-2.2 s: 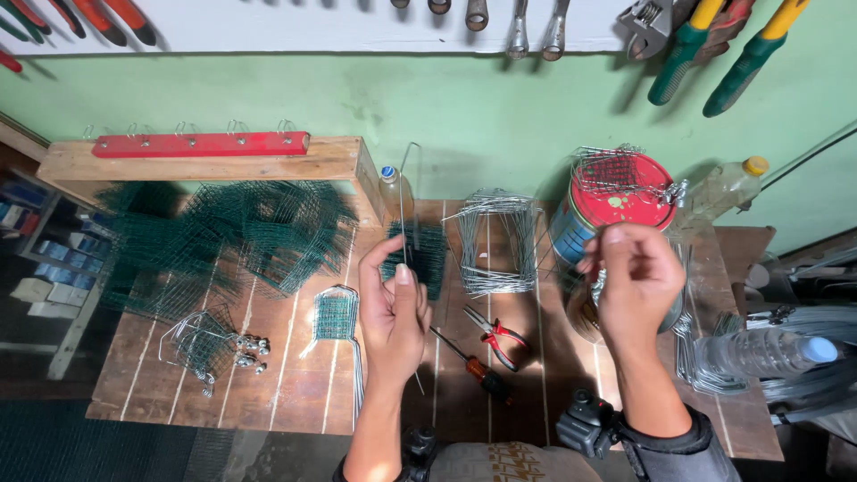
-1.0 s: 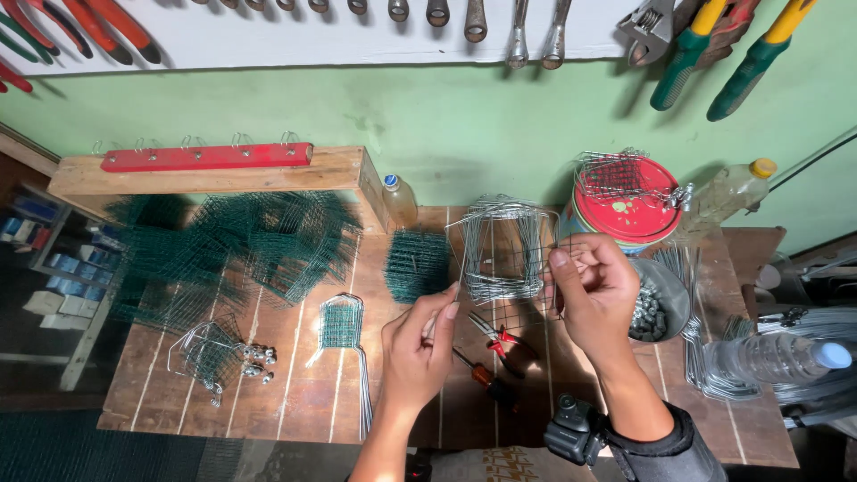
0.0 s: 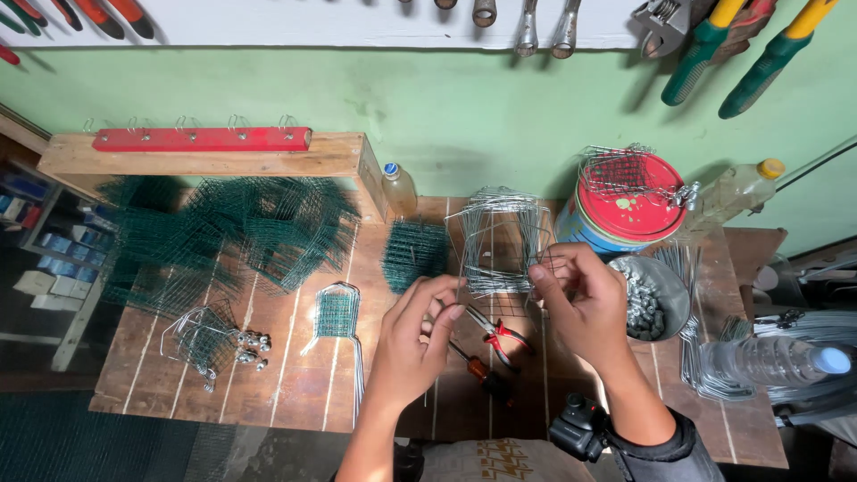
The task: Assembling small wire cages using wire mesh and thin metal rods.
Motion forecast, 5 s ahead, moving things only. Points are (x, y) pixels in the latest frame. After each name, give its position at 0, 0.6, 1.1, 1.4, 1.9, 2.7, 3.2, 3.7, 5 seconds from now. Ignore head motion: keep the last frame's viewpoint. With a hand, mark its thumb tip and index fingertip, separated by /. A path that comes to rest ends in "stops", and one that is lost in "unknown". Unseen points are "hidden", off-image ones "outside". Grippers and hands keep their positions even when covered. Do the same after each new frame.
bent metal wire frame: (493, 274) (512, 270) (510, 269) (507, 266) (496, 253) (501, 257) stops
green wire mesh square: (495, 288) (516, 266) (516, 265) (516, 266) (500, 238) (504, 246) (499, 248) (501, 251) (505, 254)
left hand: (458, 309)/(460, 283) (464, 316)/(447, 269) (474, 317)/(444, 260) (473, 315)/(474, 285) (458, 287)/(456, 259) (467, 292)/(468, 264) (462, 294)/(467, 273) (462, 299)/(465, 271) (455, 292)/(474, 282)
right hand: (539, 270)/(546, 264) (566, 244)/(566, 243) (564, 259)/(566, 249) (566, 257)/(558, 255) (531, 301)/(539, 267) (541, 285)/(543, 279) (539, 298)/(555, 264) (546, 306)/(562, 275) (545, 315)/(551, 267)

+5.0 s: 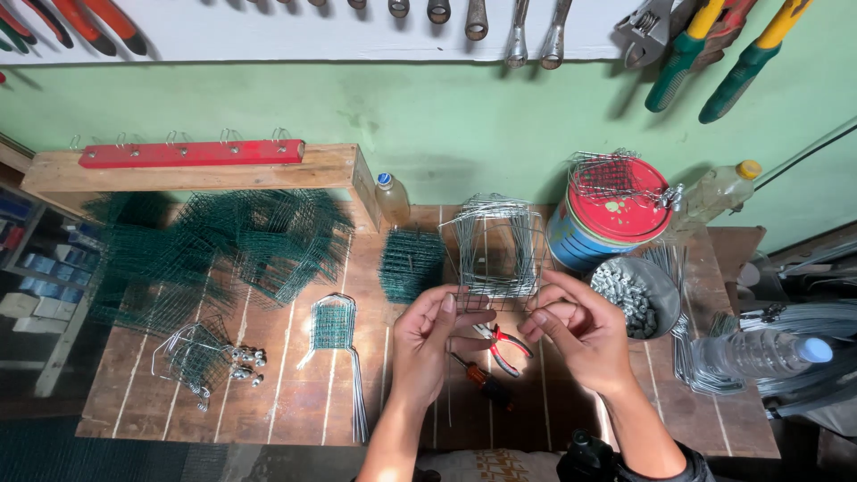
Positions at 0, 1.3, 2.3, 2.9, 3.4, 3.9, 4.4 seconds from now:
bent metal wire frame: (493, 268) (509, 266) (508, 261) (509, 262) (511, 264) stops
green wire mesh square: (497, 260) (511, 254) (511, 248) (513, 251) stops
left hand: (448, 299)/(467, 289) (478, 308)/(477, 272) (472, 299)/(484, 273) (476, 302)/(491, 280) (479, 299)/(491, 279) (478, 300)/(488, 276) (474, 304)/(482, 277)
right hand: (538, 319)/(542, 271) (548, 306)/(549, 287) (554, 301)/(549, 274) (557, 301)/(551, 277) (556, 303)/(549, 292) (555, 299)/(546, 288) (560, 304)/(558, 288)

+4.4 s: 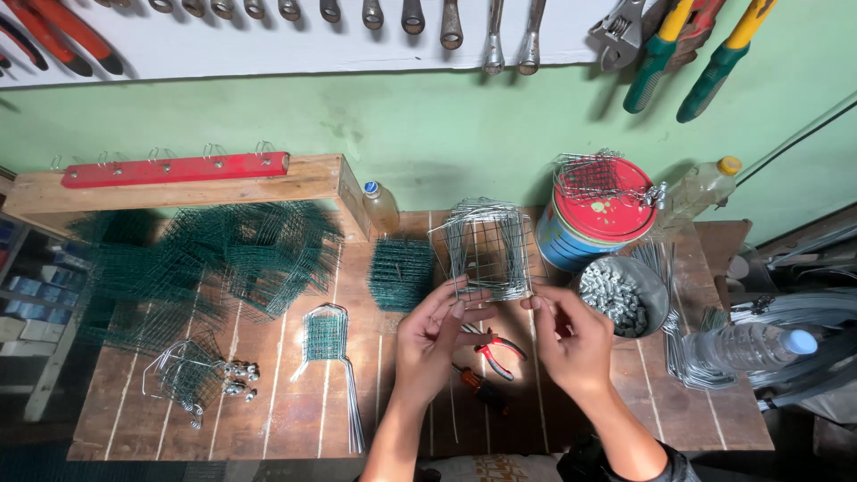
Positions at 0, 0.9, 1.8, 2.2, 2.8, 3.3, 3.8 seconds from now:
bent metal wire frame: (490, 268) (479, 272) (472, 273) (464, 269) (467, 259) stops
green wire mesh square: (493, 256) (480, 261) (473, 263) (465, 263) stops
left hand: (458, 305)/(466, 277) (444, 314)/(454, 286) (446, 319)/(452, 286) (433, 319)/(439, 289) (425, 309)/(429, 299) (425, 303)/(425, 292) (403, 314)/(410, 295)
right hand: (544, 301)/(541, 285) (525, 302)/(519, 296) (516, 292)/(520, 299) (505, 293)/(499, 290) (511, 289)/(505, 284) (512, 294)/(506, 290) (509, 303)/(503, 299)

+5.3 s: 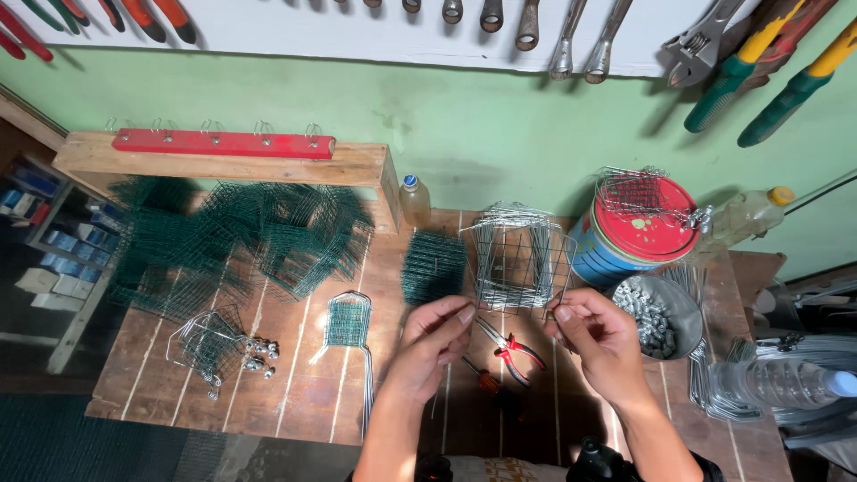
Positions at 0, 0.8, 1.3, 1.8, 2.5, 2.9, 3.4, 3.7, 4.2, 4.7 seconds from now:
bent metal wire frame: (517, 273) (511, 264) (499, 266) (510, 279) (511, 269) (489, 293) (493, 296) (494, 296) (488, 301) (481, 305)
green wire mesh square: (516, 268) (511, 263) (501, 263) (500, 303) (485, 309) (477, 314) (483, 321) (483, 321) (481, 324) (480, 332)
left hand: (468, 315)/(480, 310) (471, 297)/(470, 298) (463, 292)/(463, 297) (465, 304)/(461, 314) (495, 329)/(488, 317) (514, 337)/(504, 311) (522, 339)/(508, 317) (526, 340)/(518, 319) (521, 335)/(512, 318) (463, 292)/(476, 294)
right hand: (562, 312)/(553, 308) (542, 316)/(537, 311) (537, 318)/(533, 313) (564, 295)/(554, 279) (568, 285)/(561, 283) (543, 317)/(539, 312) (556, 337)/(545, 329) (548, 336)/(544, 331) (540, 315)/(547, 326) (529, 325)/(544, 338)

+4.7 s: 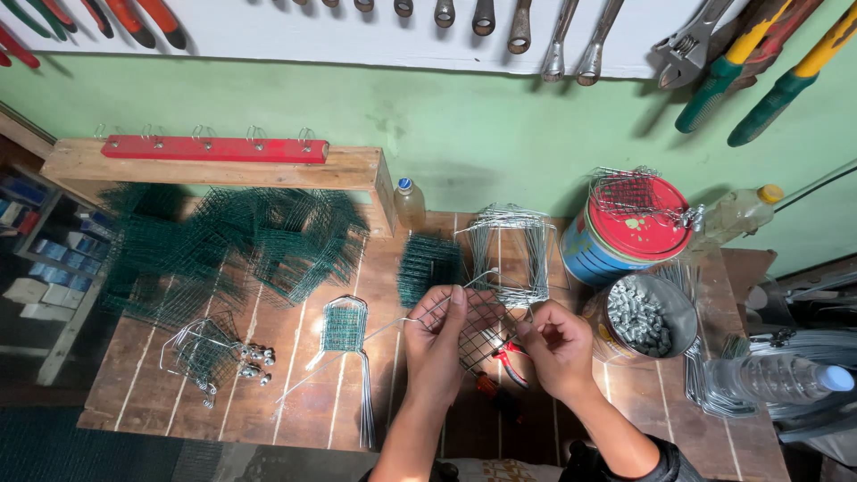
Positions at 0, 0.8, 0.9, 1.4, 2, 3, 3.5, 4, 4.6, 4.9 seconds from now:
bent metal wire frame: (475, 305) (472, 351) (473, 350) (477, 353) (474, 350) (443, 296) (395, 275) (379, 246) (445, 239) (458, 236)
green wire mesh square: (475, 332) (479, 348) (480, 347) (483, 353) (480, 354) (445, 306) (400, 272) (385, 242) (449, 232) (464, 227)
red-handled needle-nose pliers: (505, 351) (505, 351) (505, 351) (505, 351) (505, 351) (505, 351) (501, 350) (500, 349) (511, 329) (523, 327)
left hand: (458, 292)/(471, 294) (486, 317)/(486, 330) (486, 320)/(489, 329) (497, 334)/(498, 344) (498, 341)/(499, 344) (411, 359)/(420, 305) (387, 338)/(373, 278) (388, 307)/(356, 254) (449, 306)/(420, 252) (465, 302)/(428, 252)
right hand: (523, 324)/(539, 337) (524, 316)/(508, 305) (523, 322)/(508, 313) (523, 335)/(544, 333) (530, 340)/(545, 342) (528, 274)/(531, 265) (504, 368)/(511, 334) (509, 366)/(515, 355) (523, 349)/(533, 349) (533, 353)/(543, 349)

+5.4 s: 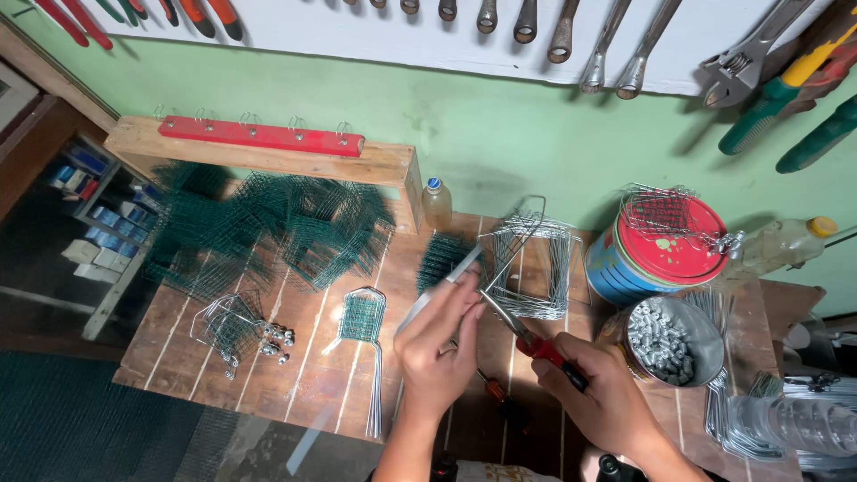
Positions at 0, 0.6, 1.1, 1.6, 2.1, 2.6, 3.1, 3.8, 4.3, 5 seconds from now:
bent metal wire frame: (498, 254) (509, 260) (529, 286) (528, 269) (522, 260) (501, 253) (528, 254) (561, 264) (547, 258) (526, 261)
green wire mesh square: (502, 248) (520, 250) (530, 275) (529, 260) (525, 253) (512, 248) (532, 246) (566, 253) (557, 251) (538, 252)
red-handled needle-nose pliers: (533, 344) (548, 342) (542, 351) (547, 351) (547, 347) (558, 342) (586, 349) (613, 373) (607, 364) (582, 373)
left hand: (474, 303)/(471, 277) (486, 353)/(471, 268) (484, 381)/(493, 288) (492, 358)/(482, 279) (490, 340)/(478, 279) (489, 335)/(466, 272) (520, 337)/(491, 269) (548, 338)/(534, 281) (538, 345)/(513, 274) (518, 332)/(494, 278)
right hand: (538, 369)/(549, 369) (540, 364)/(555, 350) (529, 356)/(558, 349) (540, 359)/(557, 350) (538, 363)/(562, 360) (557, 354)/(576, 350) (590, 376)/(610, 361) (612, 409)/(636, 391) (608, 394)/(625, 379) (584, 401)/(604, 400)

